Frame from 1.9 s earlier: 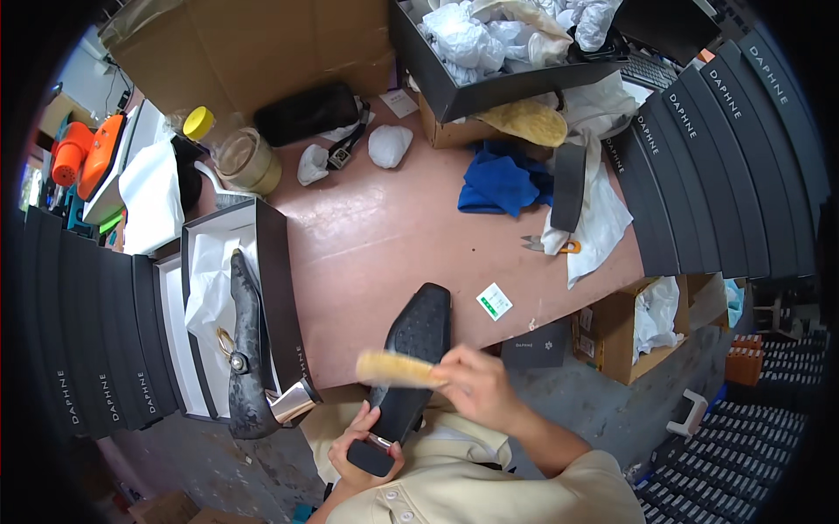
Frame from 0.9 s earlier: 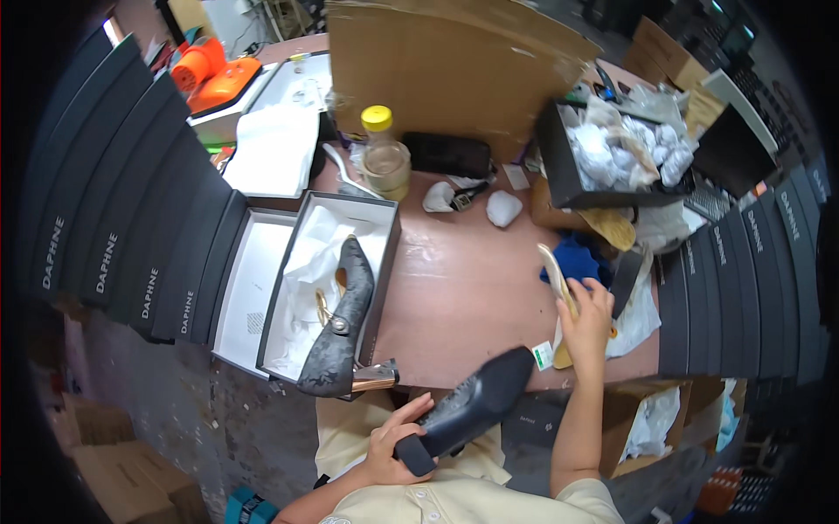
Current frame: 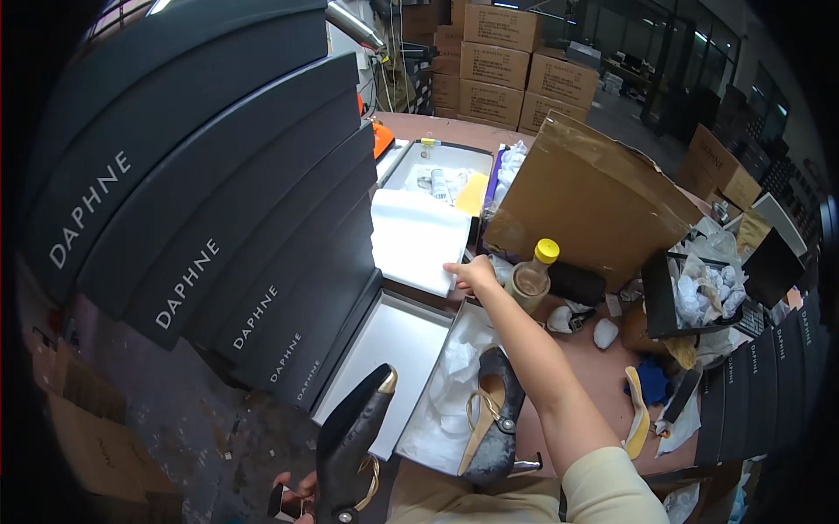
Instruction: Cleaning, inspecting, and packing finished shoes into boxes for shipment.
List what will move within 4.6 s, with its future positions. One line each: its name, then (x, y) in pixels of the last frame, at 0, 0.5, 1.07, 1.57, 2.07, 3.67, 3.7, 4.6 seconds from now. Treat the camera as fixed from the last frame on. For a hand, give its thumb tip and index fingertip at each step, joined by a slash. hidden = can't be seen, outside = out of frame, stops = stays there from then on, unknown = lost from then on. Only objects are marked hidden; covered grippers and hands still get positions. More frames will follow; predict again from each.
black high-heeled shoe with gold toe: (347, 448) (362, 444) (366, 437) (383, 442) (378, 409) (420, 418) (419, 417) (438, 407)
white tissue sheet: (419, 240) (399, 198) (398, 160) (389, 240) stops
black polishing sponge: (442, 245) (442, 245) (439, 240) (436, 236) (442, 227) (439, 381) (432, 397) (466, 317)
left hand: (294, 507)/(275, 468) (305, 501)/(288, 458) (319, 496)/(299, 453) (332, 494)/(314, 456) (378, 476)/(341, 471) (416, 478)/(384, 471) (419, 474)/(386, 467) (441, 485)/(385, 466)
right hand: (444, 269)/(462, 274) (424, 165)/(425, 159) (412, 158)/(416, 152) (420, 251)/(436, 220) (449, 251)/(438, 218) (466, 420)/(427, 399) (462, 432)/(420, 413) (496, 344)/(460, 332)

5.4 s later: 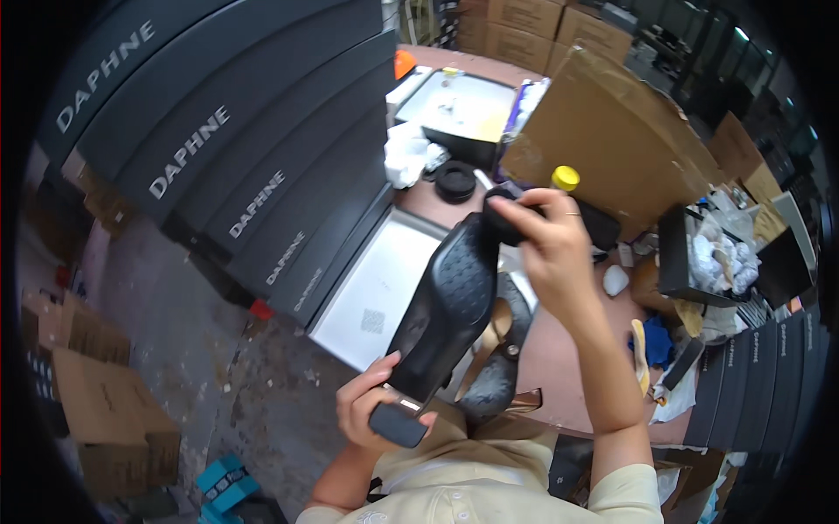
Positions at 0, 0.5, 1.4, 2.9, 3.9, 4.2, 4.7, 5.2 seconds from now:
black high-heeled shoe with gold toe: (443, 321) (400, 283) (421, 319) (377, 312) stops
black high-heeled shoe with gold toe: (498, 351) (498, 351) (498, 351) (500, 342) (426, 354) (469, 375) (486, 381) (483, 363)
black polishing sponge: (505, 214) (430, 343) (541, 179) (612, 284) (478, 297) (501, 301) (509, 324) (521, 307)
left hand: (441, 407)/(391, 392) (429, 359)/(396, 360) (405, 388)/(370, 373) (498, 394)/(485, 320) (383, 428)/(443, 393) (403, 431)/(457, 407) (401, 426)/(460, 399) (388, 386)/(466, 378)
right hand: (530, 236)/(501, 202) (463, 391)/(423, 359) (560, 205)/(544, 163) (610, 309)/(612, 260) (485, 327)/(452, 299) (494, 341)/(477, 317) (509, 349)/(496, 324) (469, 423)/(451, 401)

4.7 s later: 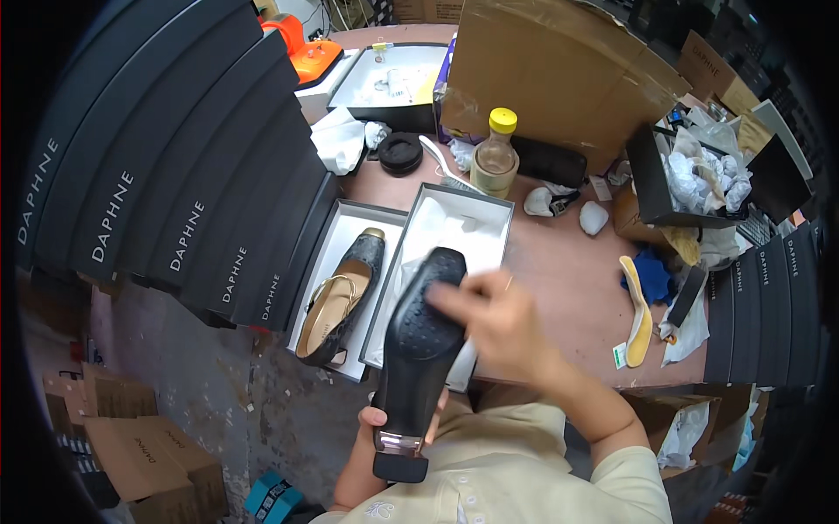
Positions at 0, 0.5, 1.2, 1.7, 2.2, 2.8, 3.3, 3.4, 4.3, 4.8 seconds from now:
black high-heeled shoe with gold toe: (340, 297) (340, 297) (340, 297) (340, 297) (340, 297) (340, 297) (340, 297) (340, 297) (340, 297) (315, 295)
black high-heeled shoe with gold toe: (418, 360) (423, 343) (444, 348) (398, 319) (377, 298) (368, 300) (342, 339) (343, 336) (542, 278) (548, 331)
black polishing sponge: (448, 291) (462, 269) (482, 240) (432, 383) (493, 362) (483, 337) (411, 130) (395, 117) (396, 146) (396, 146)
left hand: (374, 414)/(434, 376) (352, 376)/(436, 353) (390, 404)/(451, 367) (360, 373)/(414, 332) (385, 344)/(399, 317) (359, 348)/(389, 322) (294, 412)/(370, 346) (309, 410)/(375, 346) (359, 359)/(305, 317) (296, 341)/(277, 312)
right hand: (464, 316)/(438, 293) (437, 402)/(407, 383) (504, 270)/(469, 235) (458, 400)/(415, 401) (522, 381)/(498, 349) (517, 358)/(484, 330) (412, 151)/(404, 117) (397, 148)/(391, 113) (566, 382)/(605, 316) (617, 389)/(607, 329)

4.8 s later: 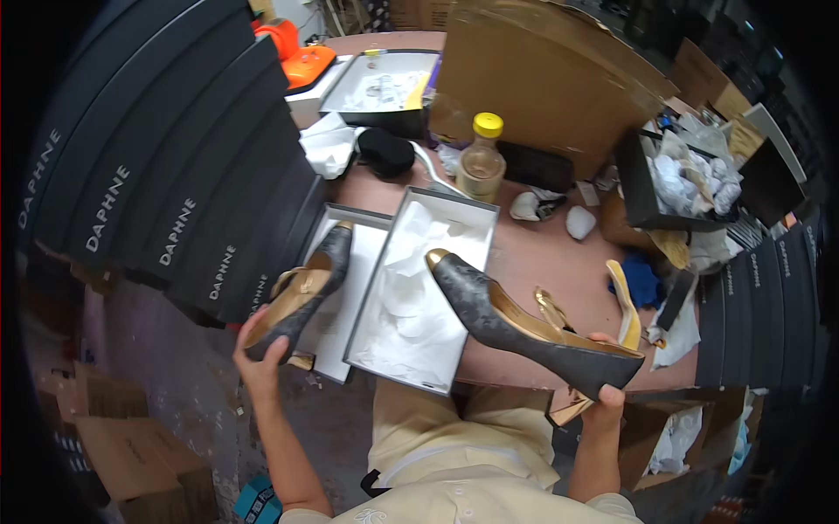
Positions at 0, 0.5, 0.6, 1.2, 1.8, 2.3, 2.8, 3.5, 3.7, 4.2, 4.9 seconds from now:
black high-heeled shoe with gold toe: (302, 296) (501, 295) (552, 299) (519, 315) (511, 313) stops
black high-heeled shoe with gold toe: (531, 334) (615, 381) (628, 382) (621, 361) (583, 346) (560, 373) (539, 430) (584, 384) (629, 333) (573, 299) (573, 299)
left hand: (281, 341)/(263, 313) (446, 376)/(402, 334) (493, 382)/(450, 343) (539, 363)/(508, 337) (535, 402)/(520, 377) (525, 403)/(519, 394) (520, 400)/(513, 392) (533, 393)/(511, 367) (543, 384)/(520, 346) (507, 353)/(498, 311) (541, 297)/(549, 265)
right hand: (602, 392)/(592, 333) (681, 439)/(669, 374) (685, 439)/(673, 378) (681, 408)/(666, 357) (668, 402)/(649, 344) (649, 411)/(626, 348) (653, 438)/(619, 376) (671, 398)/(643, 356) (683, 380)/(663, 343) (560, 374)/(599, 338) (570, 230)/(571, 215)

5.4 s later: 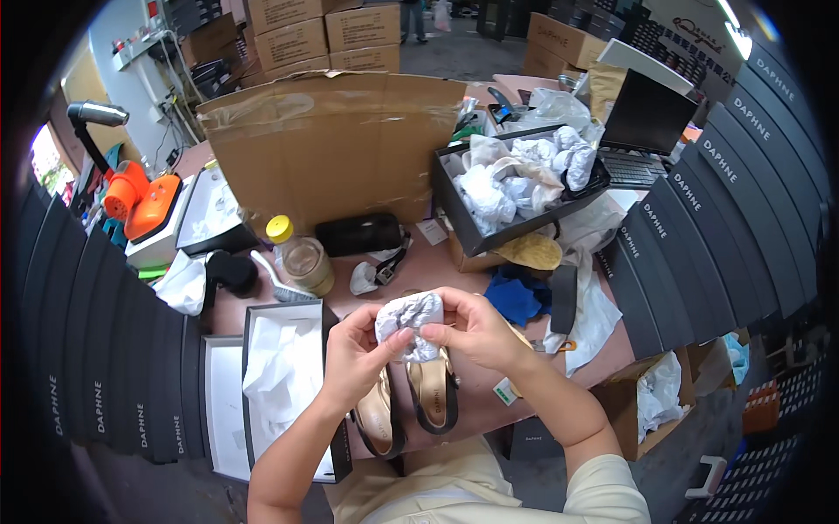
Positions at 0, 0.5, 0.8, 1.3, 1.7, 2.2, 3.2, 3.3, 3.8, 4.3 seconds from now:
black high-heeled shoe with gold toe: (375, 409) (371, 394) (359, 373) (370, 380) (366, 379) (359, 368) (365, 372) stops
black high-heeled shoe with gold toe: (433, 386) (433, 386) (433, 386) (433, 386) (433, 386) (433, 386) (423, 345) stops
white paper wad: (410, 325) (383, 317) (361, 370) (362, 365) (356, 360) (362, 357) stops
crumpled white paper wad: (579, 166) (579, 166) (579, 166) (579, 166) (579, 166) (579, 166) (588, 119) (560, 128) hidden hidden
left hand: (408, 334)/(402, 316) (380, 369)/(366, 353) (431, 431)/(393, 399) (434, 425)/(403, 407) (431, 428)/(403, 409) (416, 427)/(381, 383) (465, 404)/(442, 368) (465, 402)/(444, 369) (458, 407)/(441, 373) (469, 394)/(453, 363)
right hand: (423, 331)/(410, 305) (393, 318)/(388, 296) (376, 369)/(364, 357) (378, 364)/(369, 354) (371, 359)/(362, 343) (449, 257)/(453, 242) (582, 129)/(596, 113) (564, 145)/(568, 124) (568, 144)/(573, 135) (580, 143)/(585, 123)

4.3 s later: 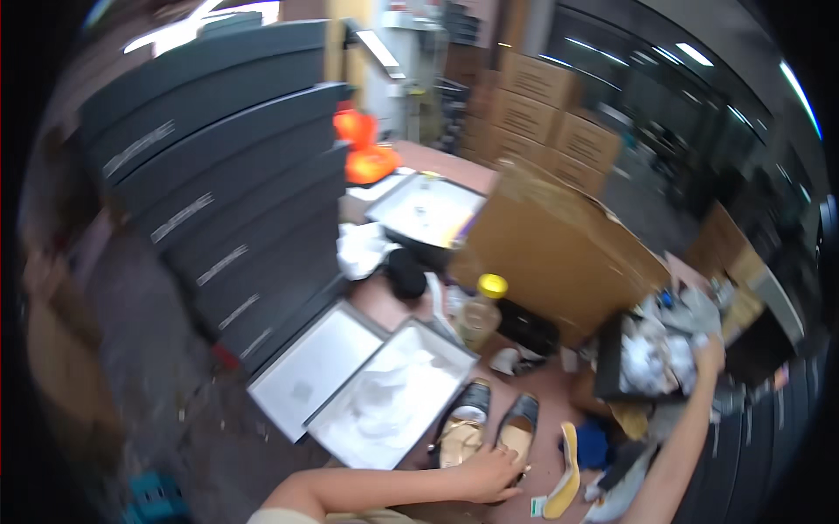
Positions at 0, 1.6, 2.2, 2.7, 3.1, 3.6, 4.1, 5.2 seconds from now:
black high-heeled shoe with gold toe: (516, 432) (503, 450) (503, 450) (503, 450) (503, 450) (503, 450) (503, 450) (517, 449)
white paper wad: (700, 343) (430, 474) (406, 482) (398, 498) (414, 494) (382, 470) (404, 486) (547, 422)
left hand: (519, 490)/(525, 462) (409, 488)/(418, 449) (408, 495)/(412, 464) (404, 498)/(402, 483) (398, 505)/(405, 480) (367, 471)/(369, 440) (400, 486)/(407, 462) (523, 455)/(519, 437)
right hand: (704, 353)/(716, 338) (444, 478)/(445, 460) (404, 502)/(426, 464) (393, 510)/(406, 474) (419, 500)/(435, 468) (396, 477)/(420, 455) (397, 515)/(407, 480) (549, 420)/(548, 405)

